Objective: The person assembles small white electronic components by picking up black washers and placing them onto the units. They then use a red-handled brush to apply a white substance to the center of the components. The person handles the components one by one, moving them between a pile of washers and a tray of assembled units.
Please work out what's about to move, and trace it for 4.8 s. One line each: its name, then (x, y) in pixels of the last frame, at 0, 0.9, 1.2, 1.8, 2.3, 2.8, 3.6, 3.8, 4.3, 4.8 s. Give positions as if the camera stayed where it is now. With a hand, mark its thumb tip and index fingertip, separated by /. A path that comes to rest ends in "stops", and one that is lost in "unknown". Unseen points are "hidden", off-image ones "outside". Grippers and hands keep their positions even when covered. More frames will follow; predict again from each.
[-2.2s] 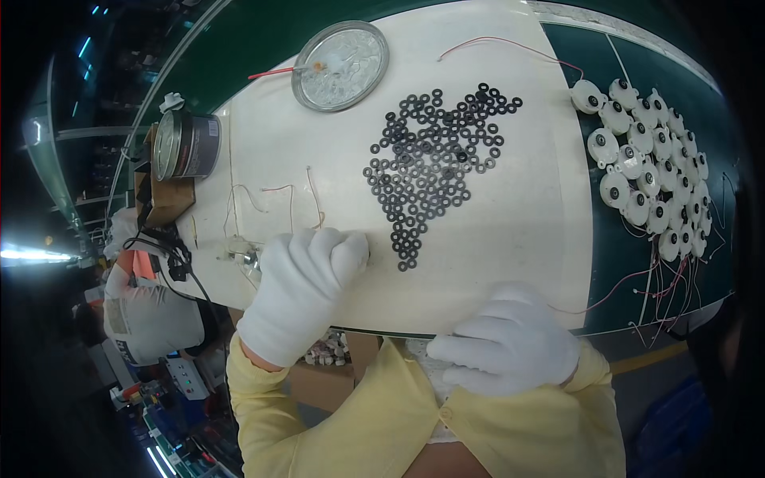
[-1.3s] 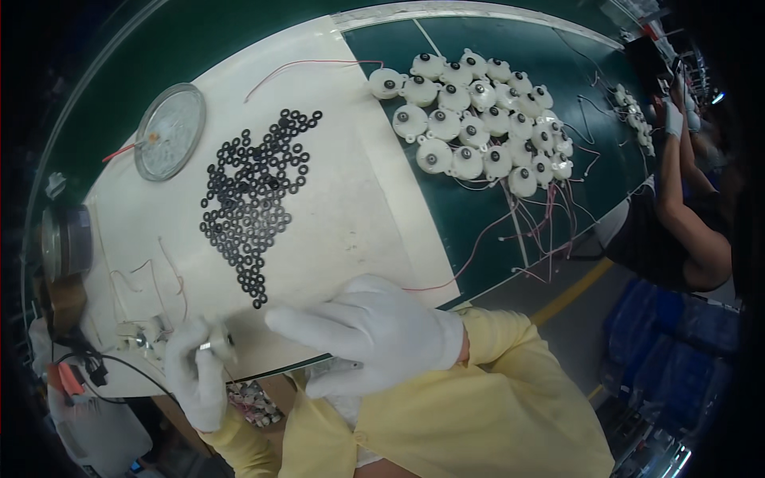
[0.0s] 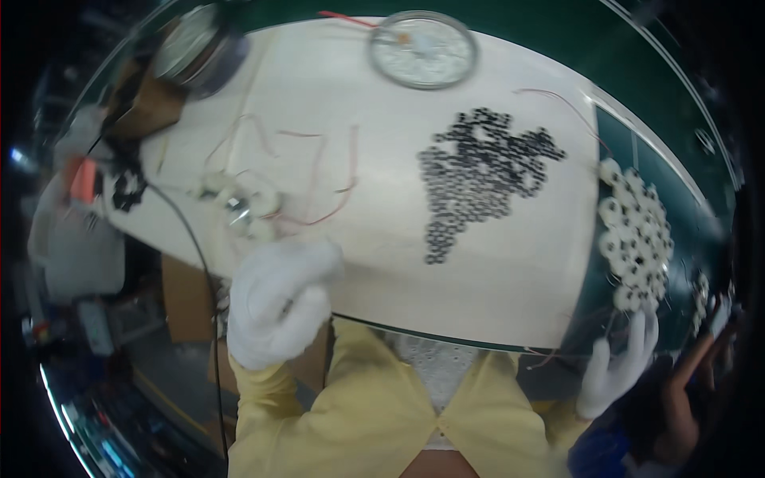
white geared motor with wires: (264, 201) (242, 216) (49, 382) (396, 267) (402, 253) (420, 255) (402, 279) (397, 275) (449, 339) (501, 350)
left hand: (325, 286)/(328, 245) (262, 205)/(248, 178) (64, 403)/(74, 402) (399, 263)/(395, 242) (394, 252)/(403, 234) (405, 263)/(426, 246) (383, 273)/(409, 261) (382, 272)/(405, 258) (415, 318)/(438, 301) (489, 353)/(504, 308)
right hand: (602, 336)/(637, 306) (462, 371)/(462, 330) (466, 376)/(462, 335) (457, 373)/(459, 343) (460, 374)/(463, 346) (457, 381)/(460, 352) (463, 379)/(466, 356) (463, 383)/(465, 359) (461, 372)/(493, 305) (488, 356)/(513, 317)

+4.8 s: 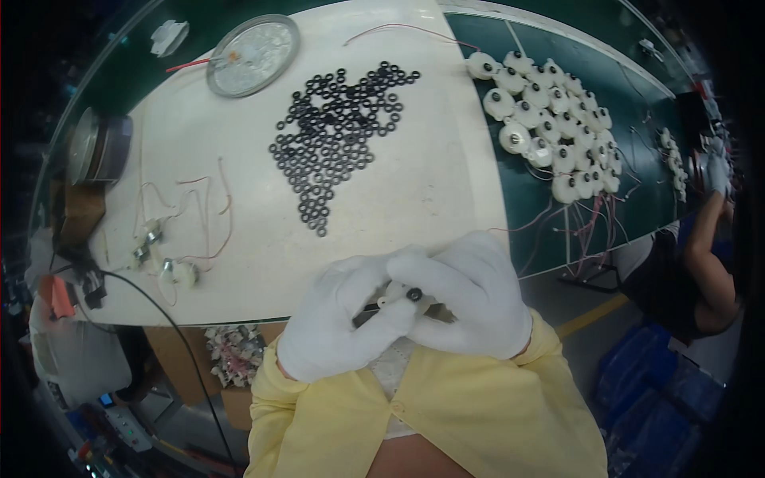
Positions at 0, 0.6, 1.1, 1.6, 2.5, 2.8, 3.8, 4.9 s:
white geared motor with wires: (404, 299) (543, 181) stops
white geared motor with wires: (153, 231) (153, 231) (153, 231) (150, 227) (189, 310) (272, 257) (282, 225) (286, 259)
left hand: (407, 306)/(408, 254) (245, 306)/(260, 269) (154, 308)/(138, 290) (156, 220)/(146, 213) (178, 311)/(174, 264) (284, 258)/(274, 234) (294, 234)/(286, 208) (280, 267)/(273, 250)
right hand: (413, 308)/(405, 259) (528, 194)/(554, 155) (509, 296)/(514, 223) (395, 316)/(380, 266) (388, 325)/(357, 280) (386, 329)/(354, 287) (379, 333)/(354, 293) (377, 332)/(353, 292)

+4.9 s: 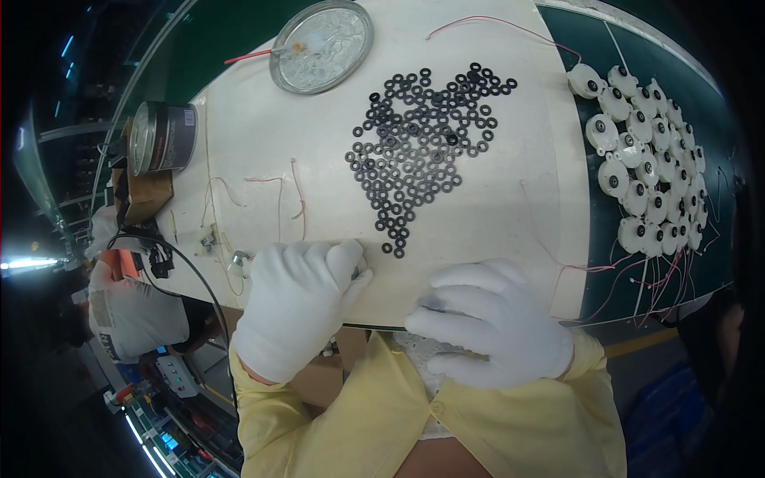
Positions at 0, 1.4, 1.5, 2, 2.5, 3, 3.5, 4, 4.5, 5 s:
white geared motor with wires: (357, 268) (617, 238) (604, 219) (609, 215) stops
white geared motor with wires: (253, 271) (253, 271) (253, 271) (253, 271) (254, 280) (275, 284) (295, 276) (319, 266) (349, 254) (345, 265)
left hand: (351, 274)/(345, 259) (263, 259)/(247, 241) (244, 263)/(231, 252) (237, 284)/(226, 284) (264, 261)/(248, 258) (283, 262)/(255, 248) (174, 417)/(190, 407) (256, 311)/(271, 302) (353, 252)/(349, 232) (341, 258)/(343, 249)
right hand: (436, 361)/(420, 324) (594, 244)/(625, 202) (595, 235)/(621, 185) (580, 285)/(600, 232) (450, 343)/(460, 301) (447, 342)/(444, 304) (443, 369)/(430, 317) (446, 383)/(441, 331) (448, 371)/(440, 333) (447, 361)/(444, 329)

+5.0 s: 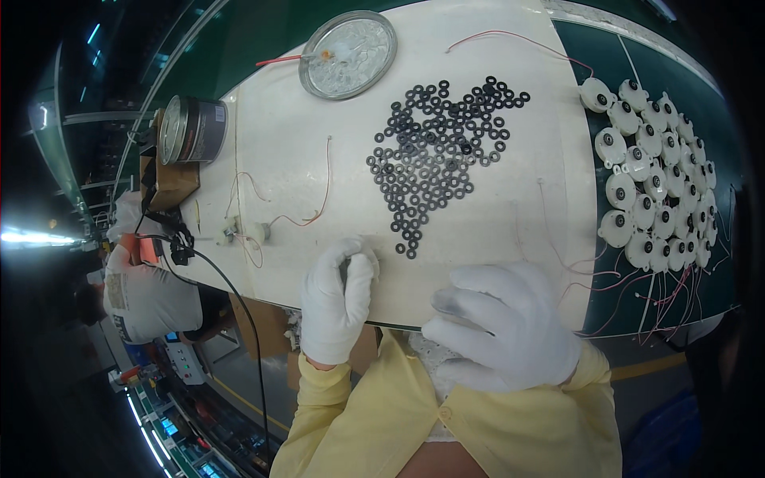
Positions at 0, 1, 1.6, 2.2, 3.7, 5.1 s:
white geared motor with wires: (362, 263) (376, 282) (374, 318) (593, 274) hidden hidden
pile of black washers: (434, 147) (434, 147) (434, 147) (434, 147) (427, 163) (395, 175)
left hand: (359, 256)/(362, 248) (381, 280)/(374, 269) (354, 305)/(368, 292) (427, 326)/(448, 293) (251, 291)/(242, 270) (271, 233)/(254, 226)
right hand: (451, 362)/(449, 329) (448, 364)/(447, 329) (438, 362)/(424, 321) (580, 286)/(597, 251) (444, 99)/(428, 81) (556, 301)/(521, 194)

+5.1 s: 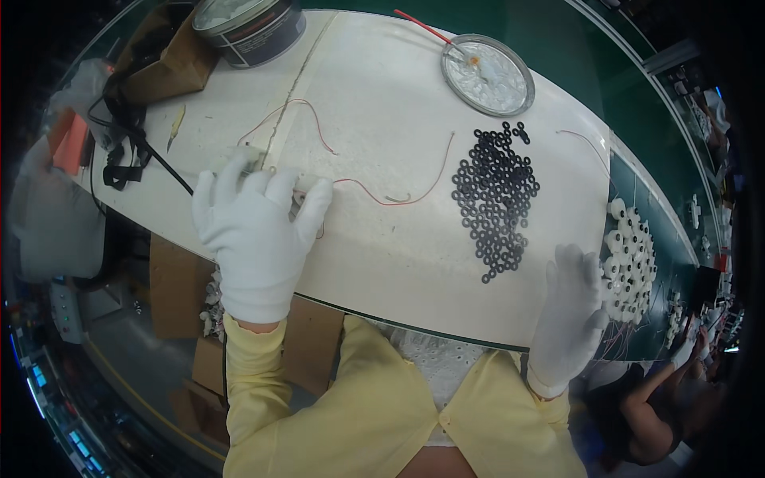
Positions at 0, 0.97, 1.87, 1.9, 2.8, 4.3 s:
white geared motor with wires: (301, 191) (124, 194) hidden hidden (451, 250) (443, 272)
white geared motor with wires: (246, 161) (258, 162) (318, 156) (337, 158) stops
left hand: (313, 191)/(297, 172) (91, 232)/(116, 181) unknown
right hand: (608, 317)/(583, 252) (559, 356)/(552, 312) (562, 358)/(548, 313) (559, 358)/(547, 313) (534, 361)/(534, 314) (534, 367)/(538, 320)

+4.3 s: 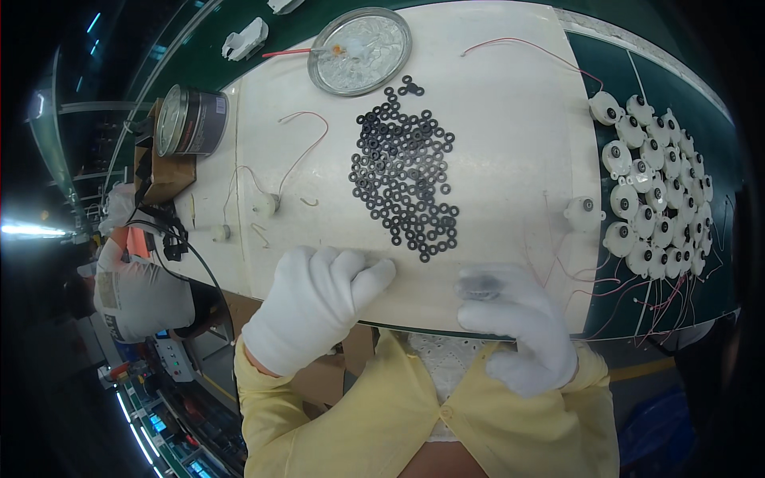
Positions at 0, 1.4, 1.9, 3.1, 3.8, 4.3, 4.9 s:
white geared motor with wires: (377, 268) (383, 274) (381, 266) (382, 282) (578, 156) (577, 147) (597, 153)
left hand: (356, 285)/(380, 269) (376, 285)/(381, 266) (379, 276)/(376, 257) (359, 282)/(375, 260) (354, 270)/(344, 245) (354, 276)/(349, 247) (341, 275)/(342, 243)
right hand: (482, 368)/(463, 311) (477, 354)/(457, 302) (471, 359)/(453, 305) (479, 391)/(468, 324) (568, 181)/(570, 140) (568, 197)/(567, 153) (626, 173)/(607, 142)

